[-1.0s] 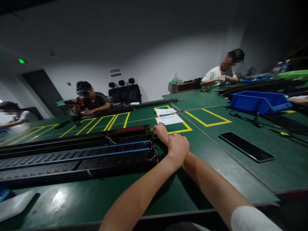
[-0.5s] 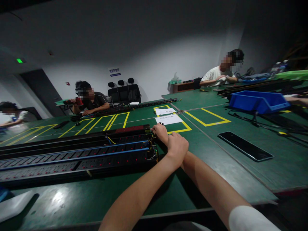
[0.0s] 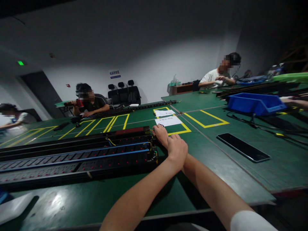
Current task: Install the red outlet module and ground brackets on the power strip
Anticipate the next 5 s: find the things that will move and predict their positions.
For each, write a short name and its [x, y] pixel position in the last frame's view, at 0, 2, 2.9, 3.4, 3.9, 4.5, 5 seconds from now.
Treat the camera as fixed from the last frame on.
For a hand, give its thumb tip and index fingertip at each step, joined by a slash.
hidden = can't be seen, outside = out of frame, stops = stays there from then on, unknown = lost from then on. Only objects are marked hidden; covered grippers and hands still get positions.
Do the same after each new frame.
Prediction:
left hand: [180, 142]/[178, 142] [182, 145]/[180, 146] stops

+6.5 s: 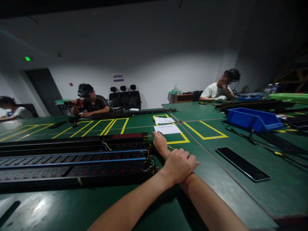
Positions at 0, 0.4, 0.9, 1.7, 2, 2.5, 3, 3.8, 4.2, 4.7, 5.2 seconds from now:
left hand: [197, 164]/[191, 162] [209, 197]/[208, 182] [207, 197]/[206, 181] stops

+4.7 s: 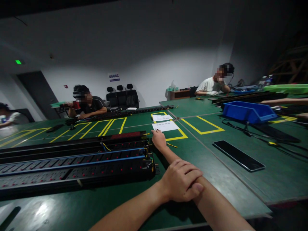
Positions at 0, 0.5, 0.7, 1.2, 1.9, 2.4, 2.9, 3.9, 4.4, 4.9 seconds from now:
right hand: [155, 135]/[152, 131] [154, 137]/[149, 129] [153, 136]/[151, 131] [154, 135]/[152, 134] [153, 136]/[150, 131] [155, 135]/[152, 134] [154, 135]/[153, 135] [149, 136]/[151, 138] stops

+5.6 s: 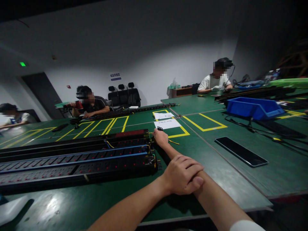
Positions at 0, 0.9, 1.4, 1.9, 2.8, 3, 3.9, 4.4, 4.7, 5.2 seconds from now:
red outlet module with attached wires: [128, 133] [128, 133] [128, 133] [128, 133] [136, 133] [138, 132] [143, 131] [148, 131] stops
left hand: [204, 181]/[204, 170] [203, 181]/[203, 170] [203, 180]/[203, 169] [203, 180]/[204, 169] [206, 180]/[206, 166] [180, 146]/[182, 141] [136, 133]/[133, 129] [136, 133]/[132, 131] [131, 133]/[127, 130] [127, 135]/[124, 135]
right hand: [153, 133]/[154, 134] [154, 131]/[154, 133] [159, 129]/[159, 131] [156, 130]/[157, 132] [158, 129]/[160, 130] [158, 131]/[160, 130] [162, 130]/[163, 128] [169, 130]/[169, 129] [170, 130]/[170, 130] [166, 133]/[164, 127]

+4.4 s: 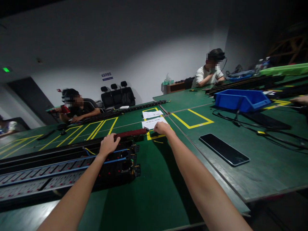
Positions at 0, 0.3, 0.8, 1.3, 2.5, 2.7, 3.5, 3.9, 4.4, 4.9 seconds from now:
red outlet module with attached wires: [131, 133] [132, 134] [133, 134] [134, 134] [146, 131] [148, 131] [147, 133] [145, 134] [150, 130] [152, 128]
left hand: [119, 137]/[116, 135] [113, 138]/[109, 135] [109, 140]/[106, 140] [106, 142]/[107, 139] [117, 138]/[119, 138] [118, 138]/[121, 137] [120, 137]/[123, 136] [122, 135]/[122, 137] [126, 135]/[128, 134] [127, 136]/[131, 133]
right hand: [154, 131]/[155, 130] [156, 131]/[156, 130] [152, 134]/[150, 127] [143, 136]/[144, 132] [158, 133]/[156, 129] [161, 133]/[159, 128] [158, 138]/[156, 131] [153, 137]/[152, 132] [159, 134]/[157, 130] [162, 131]/[159, 127]

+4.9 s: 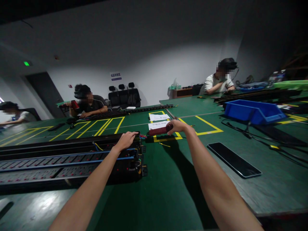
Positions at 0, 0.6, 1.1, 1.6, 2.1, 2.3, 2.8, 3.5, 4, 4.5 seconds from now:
red outlet module with attached wires: [160, 130] [161, 129] [161, 129] [161, 128] [161, 128] [161, 129] [162, 129] [163, 127] stops
left hand: [135, 135]/[139, 133] [135, 137]/[141, 134] [142, 134]/[140, 133] [143, 134]/[140, 134] [143, 134]/[140, 135] [142, 135]/[140, 135] [145, 134]/[140, 137] [143, 132]/[141, 135] [142, 131]/[140, 134] [139, 129]/[137, 132]
right hand: [169, 134]/[166, 130] [170, 132]/[167, 127] [171, 131]/[168, 127] [171, 131]/[168, 126] [171, 131]/[168, 127] [171, 131]/[168, 127] [171, 132]/[169, 128] [173, 129]/[169, 123] stops

